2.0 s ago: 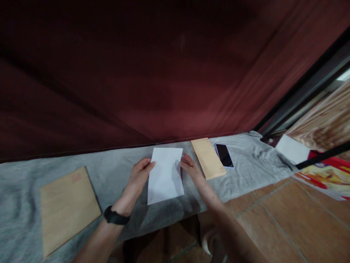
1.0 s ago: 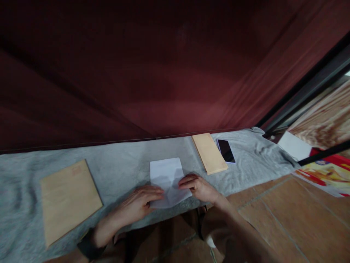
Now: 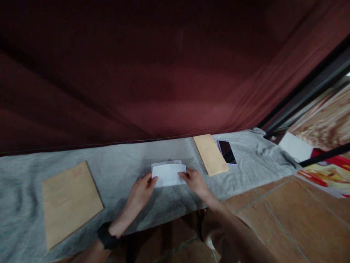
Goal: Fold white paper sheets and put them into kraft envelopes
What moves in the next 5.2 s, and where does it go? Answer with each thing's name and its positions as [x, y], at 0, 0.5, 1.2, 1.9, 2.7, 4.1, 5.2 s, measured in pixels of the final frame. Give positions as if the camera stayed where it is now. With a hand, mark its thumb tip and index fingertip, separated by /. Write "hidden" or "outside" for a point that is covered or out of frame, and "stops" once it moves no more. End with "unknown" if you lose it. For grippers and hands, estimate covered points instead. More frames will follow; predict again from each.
left hand: [156, 178]/[155, 184] [155, 173]/[153, 177] [155, 173]/[152, 177] [155, 173]/[152, 175] [172, 179]/[168, 167] [159, 180]/[159, 167] [154, 176]/[151, 165]
right hand: [180, 174]/[181, 177] [182, 169]/[183, 173] [182, 171]/[184, 173] [165, 179]/[168, 166] [170, 179]/[169, 167] [161, 186]/[165, 171] [168, 190]/[167, 175]

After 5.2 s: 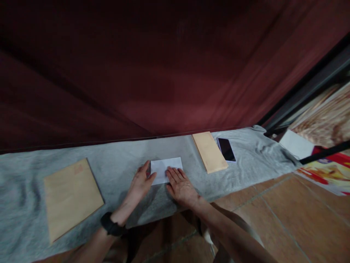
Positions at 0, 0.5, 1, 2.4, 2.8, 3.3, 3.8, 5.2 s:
white paper sheet: [165, 169] [165, 167] [171, 168] [171, 174] [170, 174] [171, 173] [173, 172] [169, 179]
left hand: [153, 173]/[150, 162] [155, 168]/[155, 157] [162, 171]/[159, 174] [164, 179]/[160, 165] [164, 178]/[161, 165] [166, 180]/[165, 166] [167, 179]/[165, 166] [163, 192]/[167, 188]
right hand: [167, 186]/[166, 172] [174, 175]/[169, 166] [184, 157]/[181, 154] [179, 174]/[180, 162] [177, 173]/[177, 160] [174, 176]/[176, 163] [181, 168]/[180, 158] [182, 174]/[173, 172]

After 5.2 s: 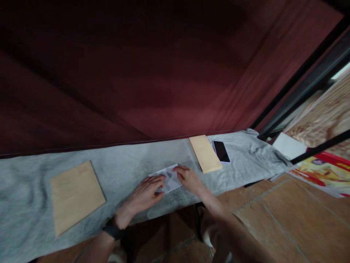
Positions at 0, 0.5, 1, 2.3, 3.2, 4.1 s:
left hand: [161, 191]/[165, 187] [164, 184]/[162, 172] [160, 186]/[156, 172] [158, 187]/[157, 173] unknown
right hand: [179, 174]/[171, 172] [169, 177]/[168, 166] [174, 171]/[172, 166] [175, 182]/[177, 169] [169, 196]/[168, 183] [181, 173]/[179, 173]

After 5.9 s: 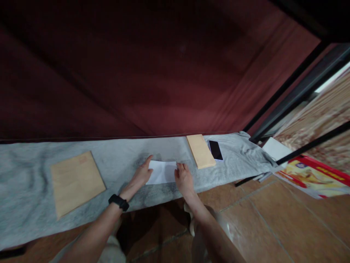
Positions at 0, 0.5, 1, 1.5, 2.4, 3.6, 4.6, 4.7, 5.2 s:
white paper sheet: [162, 172] [160, 173] [164, 170] [165, 173] [165, 173] [163, 164] [162, 169] [163, 169] [164, 174]
left hand: [152, 171]/[152, 157] [156, 169]/[157, 160] [164, 177]/[162, 165] [158, 177]/[152, 165] [158, 177]/[154, 164] [153, 164]/[150, 159] [167, 180]/[166, 167] [168, 180]/[164, 167] [160, 180]/[155, 167]
right hand: [177, 171]/[175, 165] [164, 176]/[166, 165] [168, 176]/[169, 165] [177, 174]/[179, 164] [177, 173]/[177, 168] [175, 167]/[179, 158] [162, 183]/[161, 170] [164, 181]/[163, 169] [171, 176]/[174, 166]

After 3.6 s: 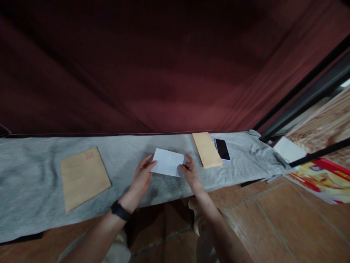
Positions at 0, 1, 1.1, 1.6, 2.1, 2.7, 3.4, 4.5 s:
white paper sheet: [167, 162] [167, 168] [167, 168] [169, 172] [164, 173] [180, 161] [166, 170] [166, 170]
left hand: [158, 163]/[155, 156] [172, 179]/[171, 166] [172, 179]/[169, 165] [164, 178]/[159, 165] [156, 173]/[154, 162] [159, 162]/[158, 156] [156, 168]/[157, 160] [165, 178]/[167, 165]
right hand: [180, 166]/[184, 157] [167, 181]/[166, 168] [168, 179]/[168, 167] [176, 175]/[179, 164] [164, 186]/[168, 169] [179, 165]/[174, 160] [180, 171]/[181, 171] [167, 177]/[167, 166]

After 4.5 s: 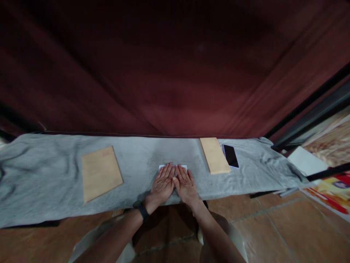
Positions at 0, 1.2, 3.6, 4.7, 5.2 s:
white paper sheet: [173, 172] [179, 175] [169, 185] stops
kraft envelope with red stamp box: [101, 172] [101, 172] [105, 166] [155, 159] [160, 164]
left hand: [172, 179]/[175, 167] [168, 176]/[166, 165] [91, 156]/[92, 156] [152, 166]/[150, 159] [163, 180]/[162, 156]
right hand: [174, 179]/[175, 168] [187, 177]/[190, 167] [185, 178]/[186, 167] [171, 171]/[171, 169] [180, 167]/[176, 167]

